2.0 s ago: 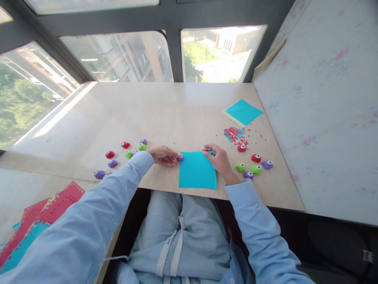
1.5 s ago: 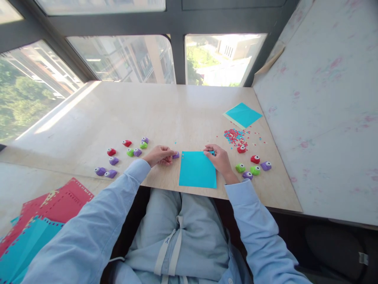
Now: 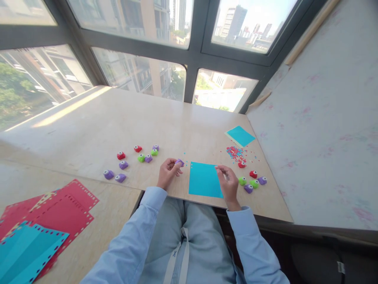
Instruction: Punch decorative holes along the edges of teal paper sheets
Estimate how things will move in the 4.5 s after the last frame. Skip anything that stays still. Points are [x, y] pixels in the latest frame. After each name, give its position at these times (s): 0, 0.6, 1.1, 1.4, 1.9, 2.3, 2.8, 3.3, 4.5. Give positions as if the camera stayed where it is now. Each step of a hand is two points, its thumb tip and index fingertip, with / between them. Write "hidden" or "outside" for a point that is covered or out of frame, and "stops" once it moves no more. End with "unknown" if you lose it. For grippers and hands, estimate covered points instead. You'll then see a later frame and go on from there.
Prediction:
purple craft punch: [180, 163] [195, 170] [214, 172] [228, 170] [226, 168] [223, 165] [223, 165] [222, 168] [220, 167]
small thin black tool: hidden hidden [219, 177] [233, 175] [229, 170] [227, 167] [227, 168] [227, 172] [225, 170]
left hand: [182, 163]/[179, 164] [199, 172]/[196, 172] [212, 178]/[211, 176] [209, 173]/[209, 169] [213, 170]/[212, 164] [214, 170]/[212, 163] stops
right hand: [219, 169]/[217, 168] [197, 179]/[196, 168] [213, 175]/[214, 168] [227, 172]/[225, 167] [226, 169]/[223, 163] [223, 167]/[219, 161] stops

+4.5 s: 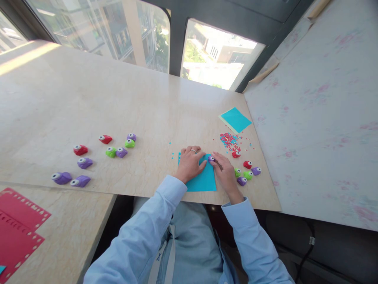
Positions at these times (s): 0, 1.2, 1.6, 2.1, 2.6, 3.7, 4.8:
purple craft punch: [211, 159] [211, 160] [211, 160] [210, 161] [210, 160] [216, 160] [218, 170]
small thin black tool: [217, 163] hidden hidden hidden hidden hidden [214, 175]
left hand: [206, 161]/[206, 156] [206, 162]/[206, 155] [207, 162]/[206, 155] [207, 162]/[206, 155] [206, 162]/[206, 155] [205, 160]/[205, 155] [200, 155]/[199, 146]
right hand: [213, 161]/[210, 154] [212, 158]/[218, 159] [212, 158]/[218, 160] [210, 158]/[219, 160] [209, 159]/[218, 159] [219, 159]/[215, 157] [219, 166]/[217, 165]

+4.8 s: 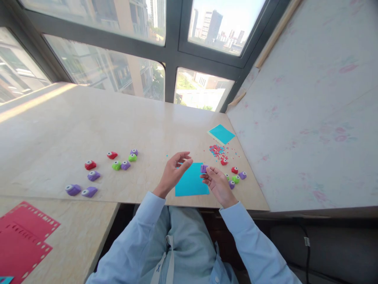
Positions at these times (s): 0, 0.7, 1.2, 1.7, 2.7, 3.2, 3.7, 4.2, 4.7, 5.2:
teal paper sheet: [191, 180] [191, 180] [191, 180] [191, 180] [191, 180] [191, 180] [191, 180] [195, 176] [196, 176] [191, 194]
purple craft punch: [204, 170] [214, 165] [223, 168] stops
purple craft punch: [125, 166] [125, 166] [125, 166] [125, 166] [125, 166] [139, 166] [168, 172] [176, 168] stops
left hand: [191, 160]/[190, 154] [178, 182]/[180, 175] [178, 183]/[181, 180] [177, 183]/[181, 181] [132, 170]/[129, 163] [142, 170]/[141, 164] [167, 176]/[171, 169] [175, 171]/[179, 166] stops
right hand: [207, 168]/[206, 169] [214, 165]/[214, 165] [223, 169]/[222, 170] [225, 166]/[223, 165] [199, 175]/[198, 178] [199, 175]/[198, 177] [200, 175]/[198, 178] [205, 170]/[206, 165] [197, 170]/[204, 160] [194, 176]/[195, 169]

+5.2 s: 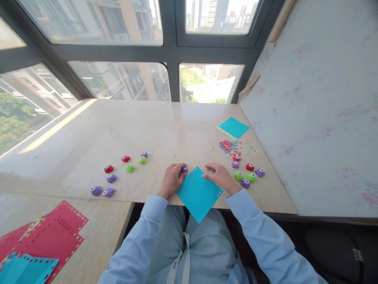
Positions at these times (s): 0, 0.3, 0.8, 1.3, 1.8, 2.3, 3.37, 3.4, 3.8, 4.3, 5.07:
teal paper sheet: [199, 194] [196, 195] [197, 196] [197, 197] [201, 189] [201, 186] [203, 186] [203, 186] [202, 185] [202, 182] [203, 180]
small thin black tool: hidden hidden [204, 174] [203, 171] [200, 164] [198, 162] [199, 160] [199, 160] [198, 160] [194, 159] hidden
left hand: [185, 172]/[187, 166] [186, 172]/[187, 166] [187, 174]/[188, 169] [187, 176]/[189, 176] [184, 171]/[187, 167] [183, 170]/[186, 166] [185, 171]/[188, 167] [185, 171]/[188, 167] [186, 171]/[189, 167] [188, 173]/[189, 169] [187, 173]/[187, 170]
right hand: [203, 175]/[203, 168] [198, 179]/[200, 170] [200, 177]/[200, 174] [198, 173]/[195, 170] [195, 166]/[193, 167] [193, 165]/[191, 165] [194, 164]/[192, 165] [194, 164]/[192, 165] [193, 164]/[191, 165] [190, 162]/[188, 164] [204, 186]/[201, 172]

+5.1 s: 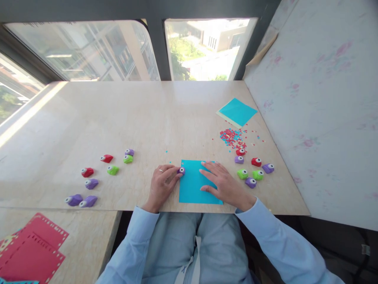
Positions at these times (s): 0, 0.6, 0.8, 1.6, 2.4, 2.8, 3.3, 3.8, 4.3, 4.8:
left hand: [181, 174]/[181, 170] [180, 174]/[183, 169] [181, 172]/[183, 168] [180, 174]/[182, 169] [179, 165]/[171, 174] [187, 170]/[176, 173] [189, 171]/[175, 171] [190, 171]/[176, 167] [190, 173]/[179, 168] [183, 174]/[177, 168]
right hand: [202, 188]/[198, 171] [203, 185]/[197, 171] [203, 185]/[197, 172] [205, 182]/[199, 171] [212, 174]/[207, 164] [215, 171]/[210, 167] [216, 170]/[212, 169] stops

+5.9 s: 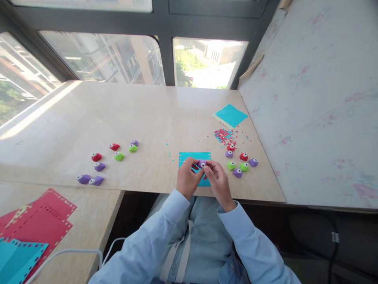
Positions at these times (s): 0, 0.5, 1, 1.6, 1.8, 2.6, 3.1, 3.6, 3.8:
purple craft punch: [202, 164] [223, 158] [218, 157] [211, 160] [211, 160] [213, 154] stops
small thin black tool: [221, 163] [226, 161] hidden hidden hidden [216, 155] stops
left hand: [204, 167]/[201, 165] [203, 167]/[200, 158] [196, 167]/[194, 158] [205, 157]/[204, 152] [205, 157]/[203, 154] [202, 155]/[201, 152] [203, 157]/[201, 153] stops
right hand: [205, 168]/[204, 162] [218, 158]/[216, 152] [219, 158]/[211, 153] [213, 162]/[206, 157] [213, 163]/[205, 157] [216, 157]/[208, 151] [216, 158]/[209, 154] stops

